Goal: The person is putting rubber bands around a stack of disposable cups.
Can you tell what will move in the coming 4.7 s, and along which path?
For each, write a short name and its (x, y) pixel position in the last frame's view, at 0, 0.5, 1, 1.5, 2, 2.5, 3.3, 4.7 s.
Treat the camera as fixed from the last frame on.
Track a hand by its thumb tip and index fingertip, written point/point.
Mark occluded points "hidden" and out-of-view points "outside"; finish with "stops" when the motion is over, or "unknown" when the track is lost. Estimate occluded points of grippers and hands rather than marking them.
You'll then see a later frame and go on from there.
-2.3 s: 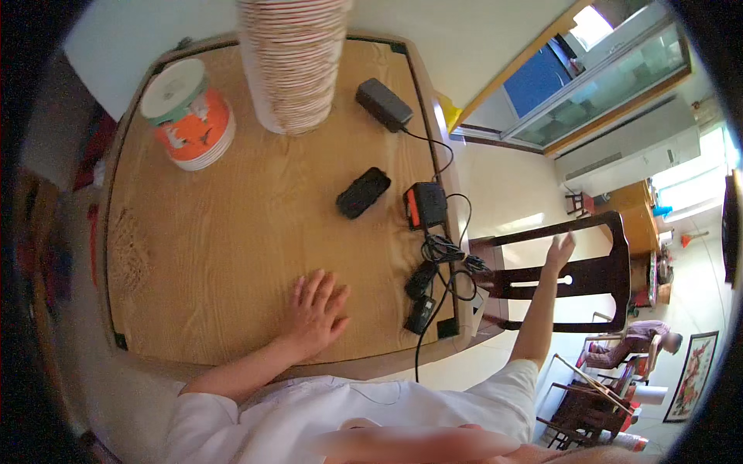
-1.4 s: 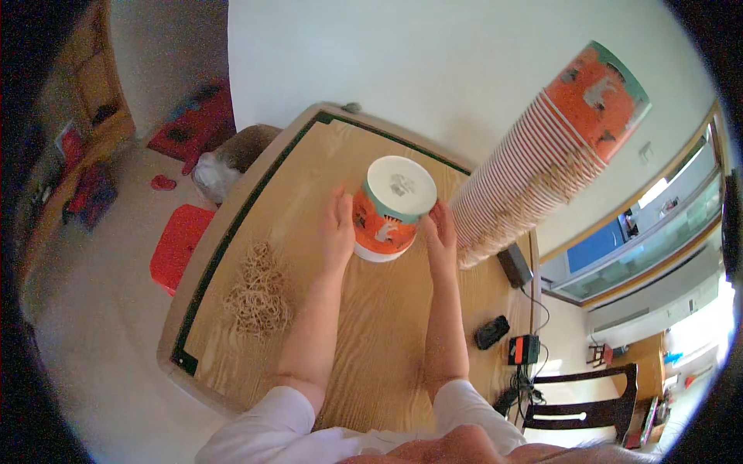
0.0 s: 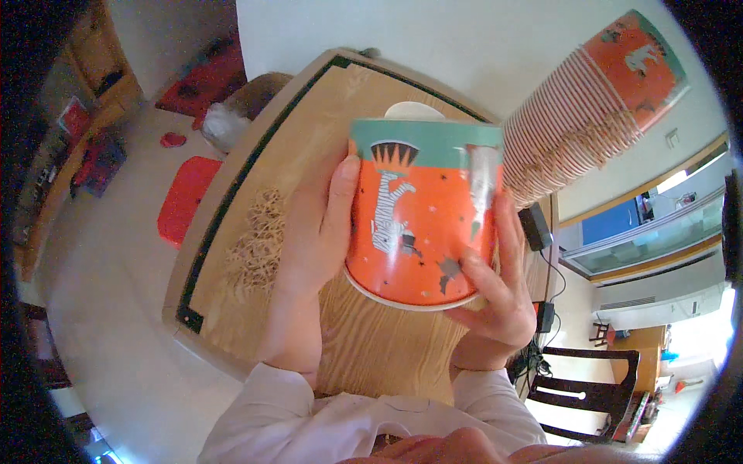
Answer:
orange and teal paper cup: (424, 211) (390, 340) (388, 351) (385, 349) (387, 334) stops
piece of tan twine: hidden hidden hidden hidden (244, 155) (147, 186) (178, 277) (414, 396)
left hand: (344, 160)/(350, 142) (328, 338)/(328, 310) (332, 316)/(330, 297) (259, 240)/(254, 238) (186, 49)/(190, 37) unknown
right hand: (447, 292)/(454, 253) (444, 318)/(453, 286) (428, 324)/(424, 298) (428, 312)/(429, 284) (435, 313)/(437, 286) (439, 321)/(441, 296) (343, 342)/(332, 318) (426, 405)/(433, 404)

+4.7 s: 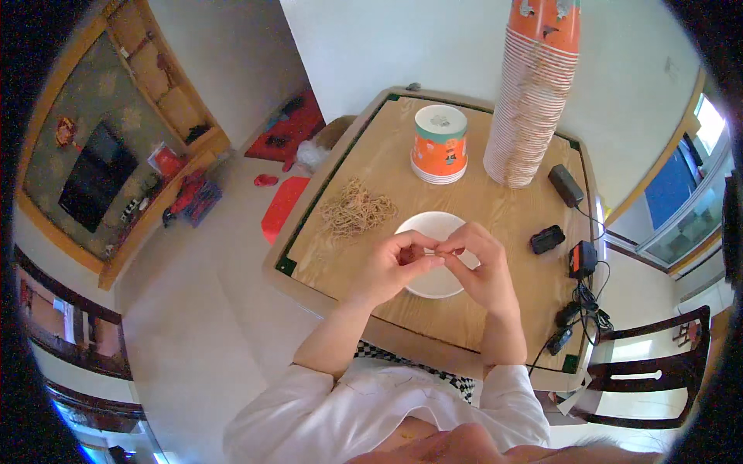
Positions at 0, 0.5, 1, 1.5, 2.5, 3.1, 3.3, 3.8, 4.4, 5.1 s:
piece of tan twine: (433, 252) (437, 248) (468, 235) (468, 236) (465, 232) (460, 231) (464, 225) (462, 216) (461, 232) (461, 229)
left hand: (436, 265)/(436, 248) (445, 251)/(444, 249) (465, 237)/(463, 235) (460, 242)/(453, 237) (460, 236)/(458, 233) (455, 234)/(454, 232) (458, 225)/(458, 228) (460, 219)/(457, 219) (457, 237)/(451, 235) (458, 235)/(452, 233)
right hand: (442, 259)/(443, 250) (468, 233)/(469, 248) (477, 240)/(479, 241) (483, 235)/(483, 231) (472, 237)/(471, 234) (476, 231)/(474, 224) (473, 235)/(469, 220) (473, 219)/(473, 219) (471, 236)/(469, 235) (471, 236)/(465, 230)

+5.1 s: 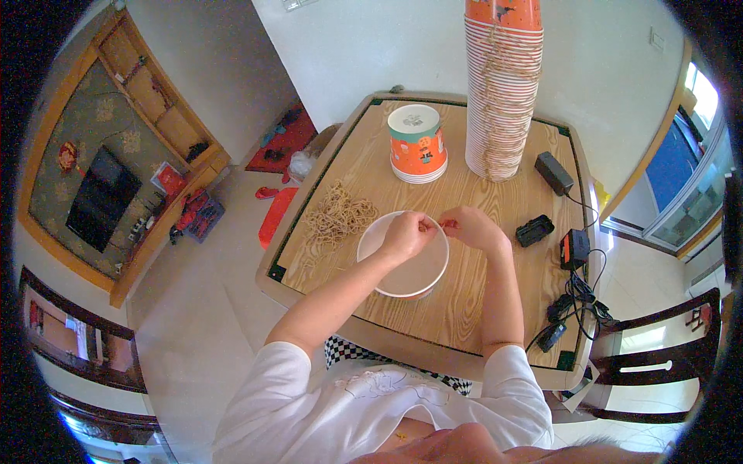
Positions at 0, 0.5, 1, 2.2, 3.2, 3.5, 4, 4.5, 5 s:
orange and teal paper cup: (406, 258) (406, 257) (406, 256) (406, 257) (406, 258) (406, 258) (402, 272) (420, 291) (417, 291)
piece of tan twine: (438, 225) (433, 221) (433, 212) (438, 227) (438, 226) (436, 224) (419, 227) (426, 242) (423, 233)
left hand: (435, 231)/(429, 230) (428, 220)/(427, 224) (430, 212)/(427, 215) (428, 231)/(424, 230) (431, 230)/(427, 229) (432, 230)/(428, 230) (414, 230)/(412, 221) (430, 238)/(428, 237) (426, 237)/(423, 235)
right hand: (447, 232)/(442, 226) (445, 224)/(443, 207) (441, 216)/(440, 208) (445, 234)/(441, 229) (447, 230)/(437, 223) (446, 228)/(441, 224) (444, 225)/(445, 220) (443, 223)/(441, 217) (438, 227)/(439, 222)

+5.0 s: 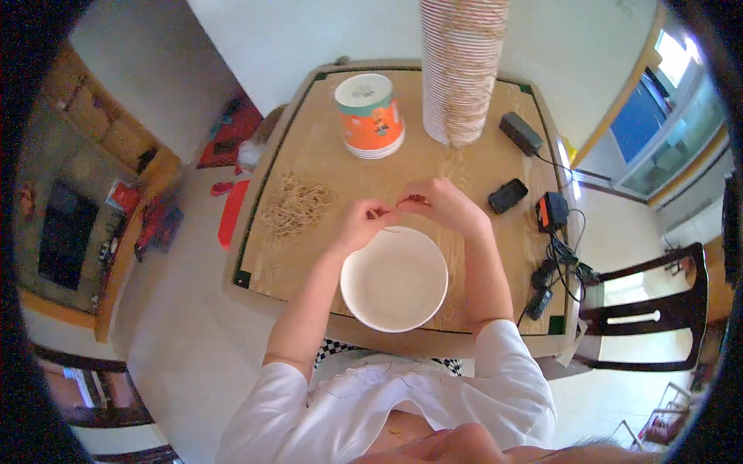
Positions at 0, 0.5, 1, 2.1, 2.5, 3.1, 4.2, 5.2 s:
orange and teal paper cup: (394, 278) (395, 281) (395, 286) (416, 287) stops
piece of tan twine: (391, 216) (396, 218) (395, 220) (398, 229) stops
right hand: (407, 207)/(407, 202) (405, 210)/(411, 207) (404, 220)/(404, 214) (404, 226)/(404, 221) (410, 223)/(415, 219) (412, 222)/(413, 215) (409, 223)/(407, 214) (407, 226)/(410, 218)

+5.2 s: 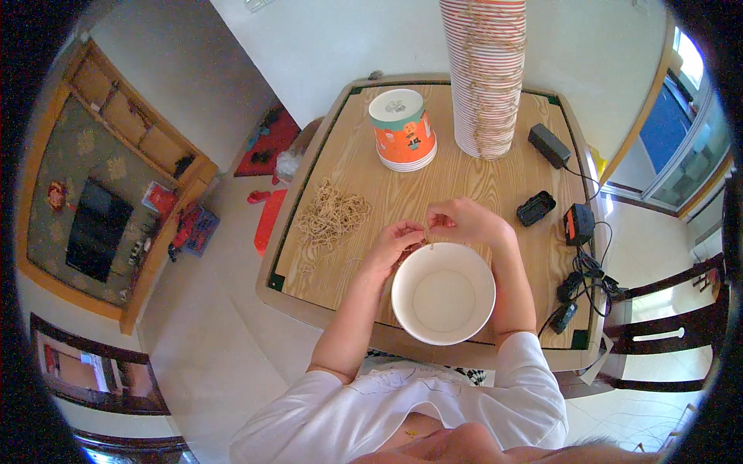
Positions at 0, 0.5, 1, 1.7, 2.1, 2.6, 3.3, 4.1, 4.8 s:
right hand: (434, 235)/(437, 227) (427, 239)/(429, 229) (429, 241)/(430, 227) (433, 241)/(432, 227) (427, 241)/(429, 228) (428, 236)/(429, 229) (427, 235)/(429, 227) (432, 235)/(434, 227) (426, 228)/(422, 226)

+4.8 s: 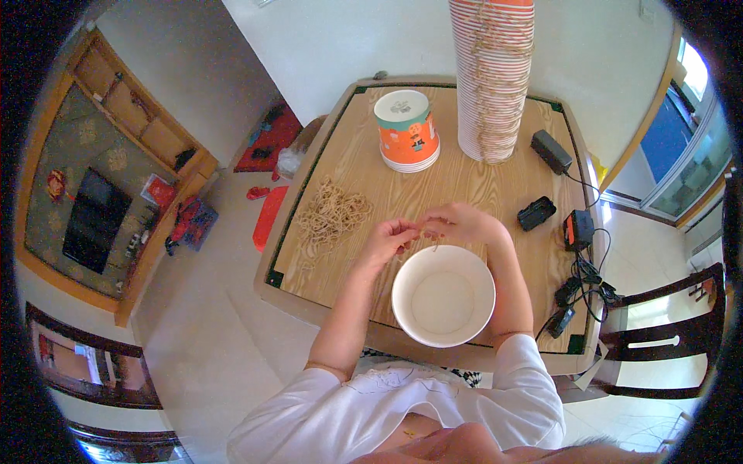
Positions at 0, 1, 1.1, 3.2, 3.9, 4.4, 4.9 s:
orange and teal paper cup: (443, 296) (448, 298) (448, 298) (422, 246) (407, 271) stops
piece of tan twine: (428, 234) (437, 240) (437, 240) (340, 223) (400, 245) (386, 252) (390, 239)
left hand: (416, 231)/(417, 230) (426, 240)/(426, 233) (426, 239)/(426, 233) (315, 229)/(323, 210) (397, 241)/(398, 238) (400, 248)/(397, 248) (377, 244)/(373, 246)
right hand: (428, 229)/(424, 227) (440, 230)/(435, 232) (440, 228)/(435, 230) (460, 265)/(466, 261) (425, 245)/(425, 222) (424, 242)/(417, 224) (415, 237)/(418, 232)

